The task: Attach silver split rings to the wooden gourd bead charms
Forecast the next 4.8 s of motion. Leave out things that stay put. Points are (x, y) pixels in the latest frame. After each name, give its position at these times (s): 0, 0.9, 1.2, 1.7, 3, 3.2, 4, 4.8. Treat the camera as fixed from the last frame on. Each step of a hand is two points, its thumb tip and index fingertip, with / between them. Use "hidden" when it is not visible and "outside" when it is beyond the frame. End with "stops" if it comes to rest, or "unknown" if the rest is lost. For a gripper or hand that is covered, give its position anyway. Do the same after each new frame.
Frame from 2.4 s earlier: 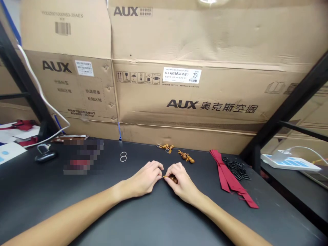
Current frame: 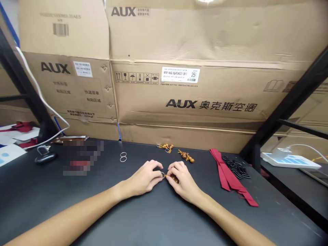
silver split ring: (162, 175) (160, 174) (163, 152) stops
wooden gourd bead charm: (174, 178) (171, 173) (165, 148) stops
silver split ring: (123, 159) (123, 159) (123, 159) (123, 159) (125, 160) (143, 158) hidden (155, 169)
wooden gourd bead charm: (183, 154) (183, 154) (183, 154) (183, 154) (183, 154) (183, 154) (180, 157) (173, 169)
left hand: (162, 178)/(162, 181) (160, 177)/(159, 178) (160, 175)/(160, 167) (159, 176)/(160, 164) (156, 169)/(150, 158) (157, 172)/(157, 164) (157, 171)/(156, 164) (156, 171)/(158, 171)
right hand: (168, 175)/(169, 179) (171, 172)/(177, 179) (172, 173)/(171, 169) (168, 179)/(167, 166) (168, 179)/(168, 166) (168, 179)/(168, 166) (179, 164)/(178, 160) (176, 170)/(172, 168)

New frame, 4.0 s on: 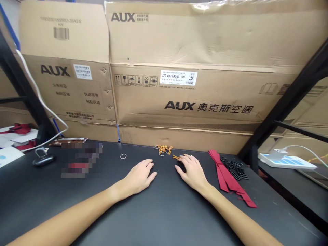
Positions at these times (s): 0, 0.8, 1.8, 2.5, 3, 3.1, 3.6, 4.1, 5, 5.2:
silver split ring: hidden (153, 171) (157, 174) (162, 173) (162, 174) (162, 175) (163, 177) (159, 178) (159, 175) (161, 178)
wooden gourd bead charm: (178, 159) (172, 171) (169, 179) (169, 180) (171, 179) (171, 180) (171, 179) (167, 176) stops
left hand: (156, 173)/(155, 166) (155, 173)/(157, 172) (158, 177)/(159, 175) (159, 173)/(159, 178) (159, 177)/(161, 181) (159, 177)/(161, 181) (160, 177)/(161, 181) (161, 184)/(157, 181) (160, 178)/(157, 180) (161, 180)/(159, 182)
right hand: (178, 166)/(177, 161) (175, 172)/(171, 169) (170, 179)/(168, 181) (167, 180)/(166, 182) (167, 180)/(170, 180) (167, 181)/(170, 181) (167, 179)/(171, 180) (168, 177)/(167, 175) (169, 174)/(169, 175) (169, 174)/(169, 175)

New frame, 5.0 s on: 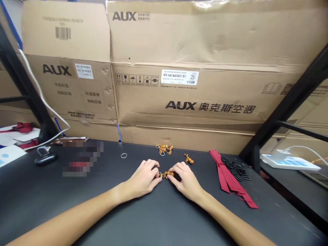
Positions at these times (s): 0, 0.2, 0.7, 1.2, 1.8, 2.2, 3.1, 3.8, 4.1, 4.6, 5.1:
left hand: (161, 177)/(157, 179) (161, 180)/(159, 181) (161, 175)/(161, 180) (161, 169)/(158, 176) (157, 176)/(157, 177) (161, 182)/(160, 181) (160, 181)/(160, 182) stops
right hand: (170, 174)/(170, 175) (169, 174)/(170, 175) (168, 176)/(168, 177) (168, 181)/(167, 181) (169, 178)/(171, 177) (168, 179)/(170, 180) (169, 177)/(172, 178) (168, 180)/(169, 180) (170, 174)/(172, 176) (168, 180)/(168, 180) (171, 172)/(171, 173)

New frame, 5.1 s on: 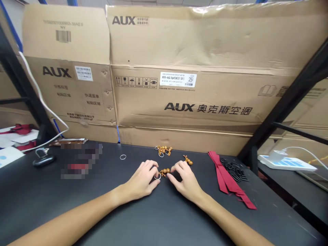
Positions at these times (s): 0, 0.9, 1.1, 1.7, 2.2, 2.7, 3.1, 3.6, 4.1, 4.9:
silver split ring: (158, 176) (157, 158) stops
wooden gourd bead charm: (165, 172) (164, 155) stops
silver split ring: (122, 157) (122, 157) (122, 157) (122, 157) (122, 157) (122, 157) (125, 156) (139, 165) (157, 175) (159, 177)
wooden gourd bead charm: (188, 161) (188, 161) (188, 161) (188, 161) (188, 161) (188, 161) (186, 158) (169, 175) (171, 177) (171, 178)
left hand: (158, 180)/(156, 180) (158, 179)/(158, 167) (158, 179)/(158, 167) (157, 179)/(158, 167) (157, 179)/(158, 167) (152, 171)/(152, 161) (147, 165)/(145, 157) (160, 189)/(166, 181) (156, 176)/(160, 177) (158, 178)/(157, 180)
right hand: (169, 174)/(170, 174) (166, 179)/(166, 167) stops

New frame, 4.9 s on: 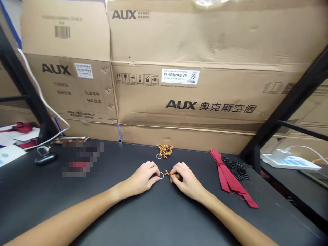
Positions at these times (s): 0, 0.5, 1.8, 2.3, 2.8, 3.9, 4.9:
right hand: (173, 175)/(172, 178) (174, 174)/(173, 176) (179, 182)/(167, 176) (172, 179)/(170, 179) (170, 181)/(172, 181) (167, 182)/(168, 181) (165, 179)/(168, 180)

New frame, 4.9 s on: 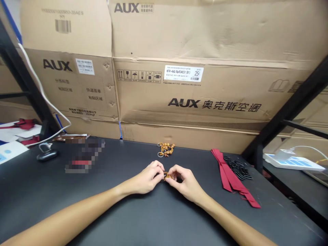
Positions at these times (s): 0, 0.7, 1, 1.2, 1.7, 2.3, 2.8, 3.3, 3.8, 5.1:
right hand: (167, 178)/(169, 178) (169, 176)/(169, 179) (169, 178)/(169, 180) (168, 178)/(169, 180) (169, 178)/(169, 180) (171, 177)/(171, 176) (171, 176)/(170, 175) (171, 172)/(171, 173) (171, 173)/(170, 174) (171, 175)/(169, 174)

